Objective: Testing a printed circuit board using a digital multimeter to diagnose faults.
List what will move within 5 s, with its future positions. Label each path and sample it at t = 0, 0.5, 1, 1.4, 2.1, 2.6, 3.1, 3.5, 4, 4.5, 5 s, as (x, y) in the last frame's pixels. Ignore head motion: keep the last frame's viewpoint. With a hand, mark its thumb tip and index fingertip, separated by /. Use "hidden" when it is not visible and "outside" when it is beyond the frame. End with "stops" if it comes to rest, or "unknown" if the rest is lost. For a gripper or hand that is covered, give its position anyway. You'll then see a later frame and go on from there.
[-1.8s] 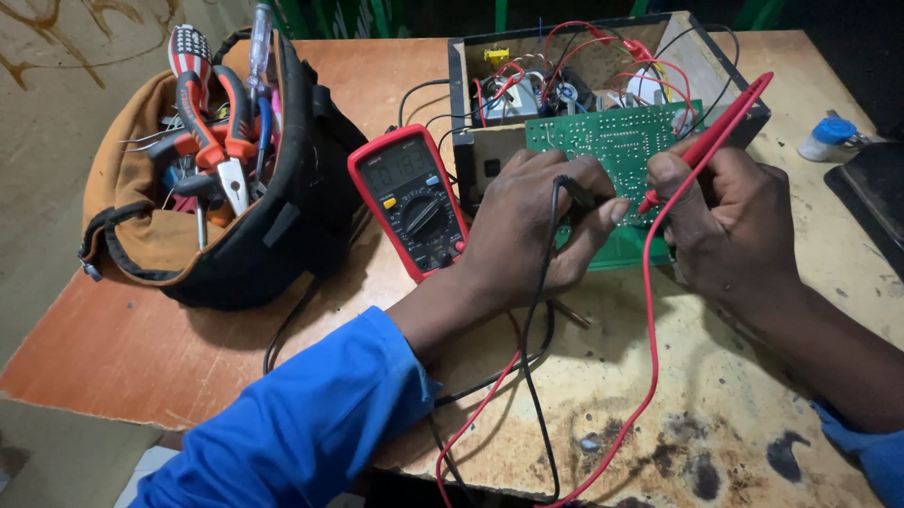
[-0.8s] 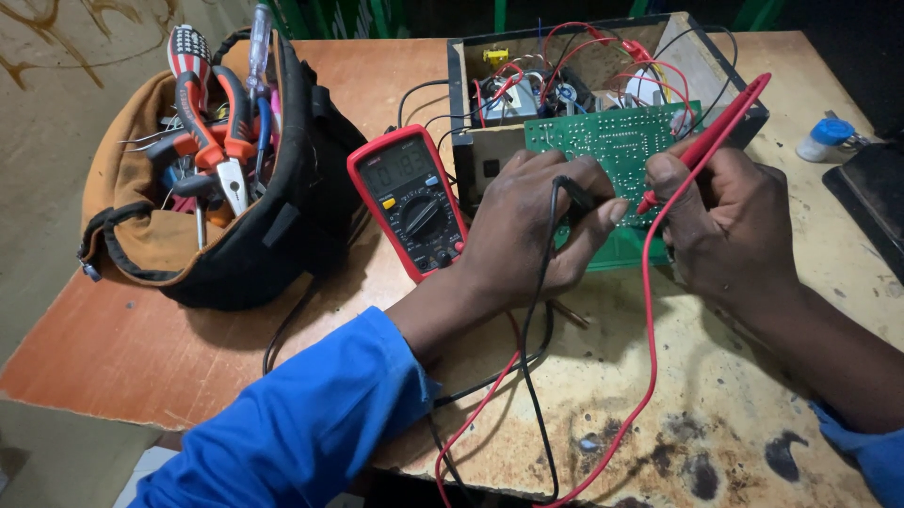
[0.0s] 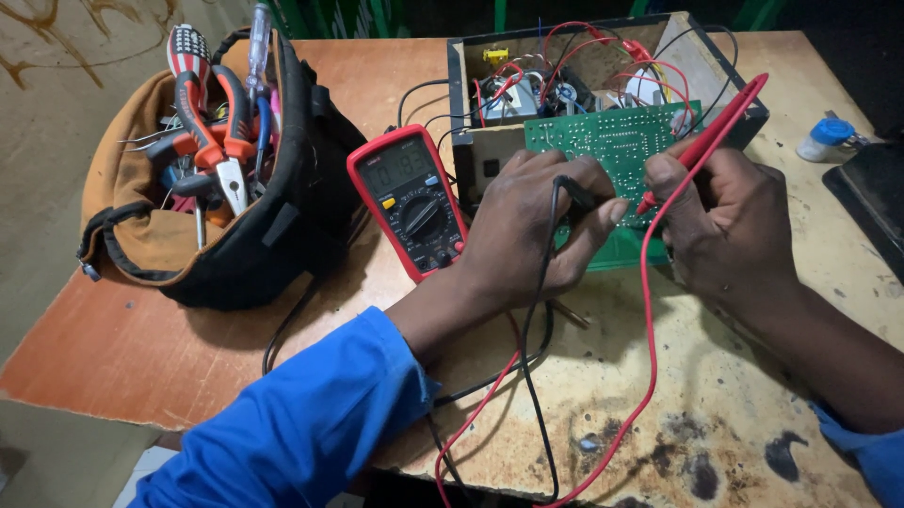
right hand: (657, 162)/(654, 179) (657, 160)/(652, 180) (663, 155)/(653, 180) (656, 160)/(650, 196) stops

